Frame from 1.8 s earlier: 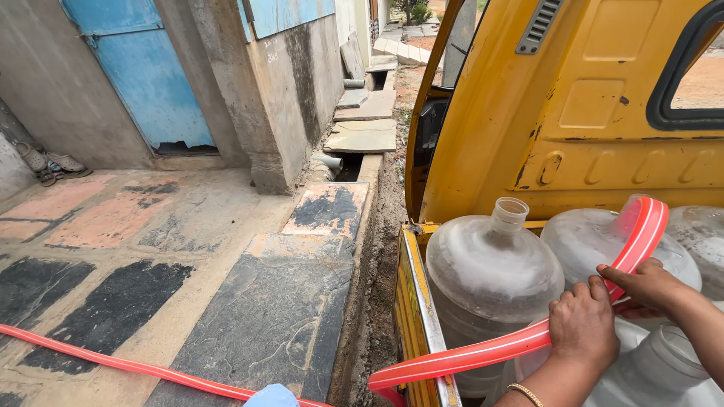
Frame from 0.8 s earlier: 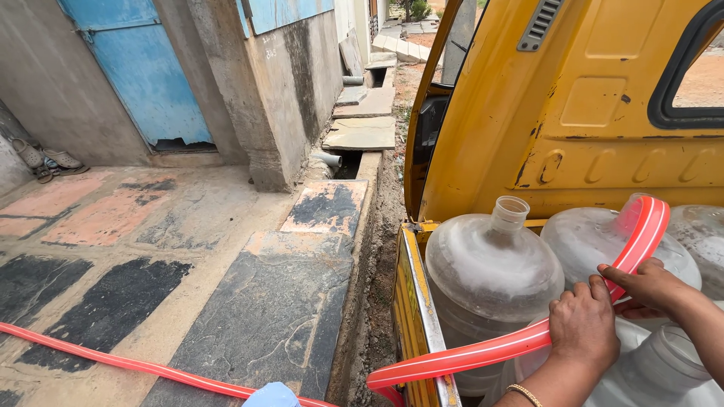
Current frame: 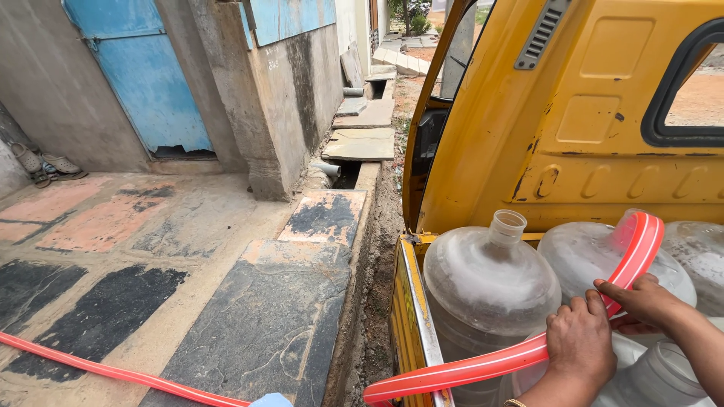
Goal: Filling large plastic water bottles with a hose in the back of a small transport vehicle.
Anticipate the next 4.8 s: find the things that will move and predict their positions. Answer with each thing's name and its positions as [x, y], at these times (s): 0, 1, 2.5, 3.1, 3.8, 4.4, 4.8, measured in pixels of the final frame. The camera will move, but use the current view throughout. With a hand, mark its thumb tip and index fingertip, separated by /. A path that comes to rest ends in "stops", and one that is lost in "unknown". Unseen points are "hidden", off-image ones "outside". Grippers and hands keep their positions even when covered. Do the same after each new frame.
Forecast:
right hand: [595, 283]/[622, 297] [596, 283]/[629, 295] [596, 279]/[638, 285] [597, 280]/[652, 278] stops

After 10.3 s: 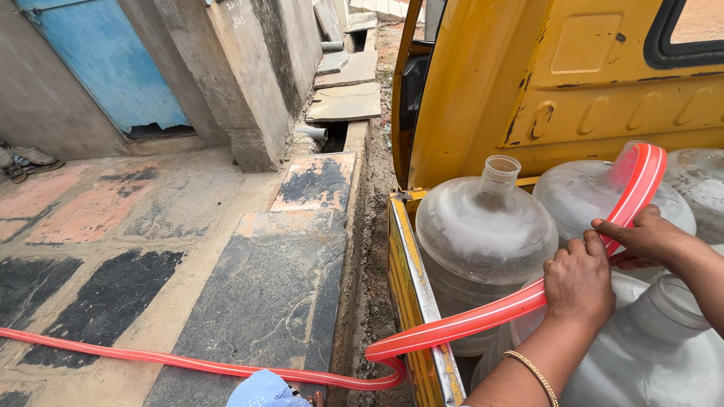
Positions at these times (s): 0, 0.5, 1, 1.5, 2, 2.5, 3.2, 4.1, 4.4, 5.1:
left hand: [596, 280]/[584, 234] [597, 279]/[584, 234] [596, 280]/[583, 233] [596, 280]/[585, 233] [597, 280]/[584, 232] [597, 282]/[584, 233] [591, 280]/[579, 232] [590, 276]/[580, 233] [592, 277]/[583, 230] [582, 267]/[575, 227]
right hand: [595, 224]/[643, 224] [595, 224]/[644, 224] [593, 225]/[642, 224] [594, 224]/[642, 224] [596, 225]/[646, 227] [594, 226]/[643, 224] [587, 222]/[636, 221] [593, 221]/[646, 204] [595, 223]/[651, 196] [589, 219]/[646, 190]

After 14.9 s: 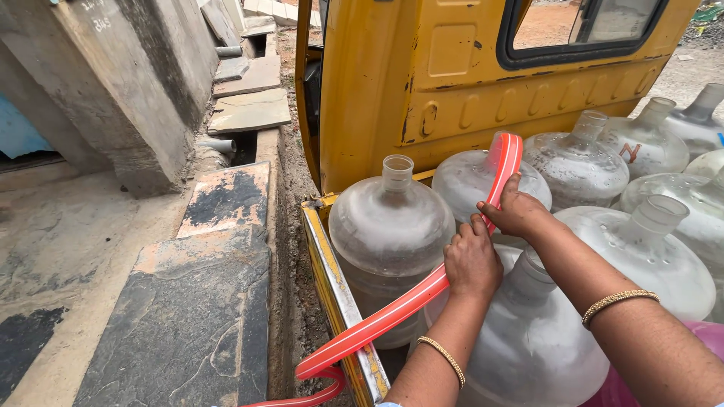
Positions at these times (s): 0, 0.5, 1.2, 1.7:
red hose with white stripes: [406, 305] [405, 306] [514, 191] [463, 176]
left hand: [486, 249]/[472, 219] [484, 252]/[470, 218] [517, 235]/[489, 167] [499, 312]/[444, 237]
right hand: [480, 207]/[525, 172] [478, 207]/[528, 175] [507, 138]/[514, 129] [454, 170]/[454, 152]

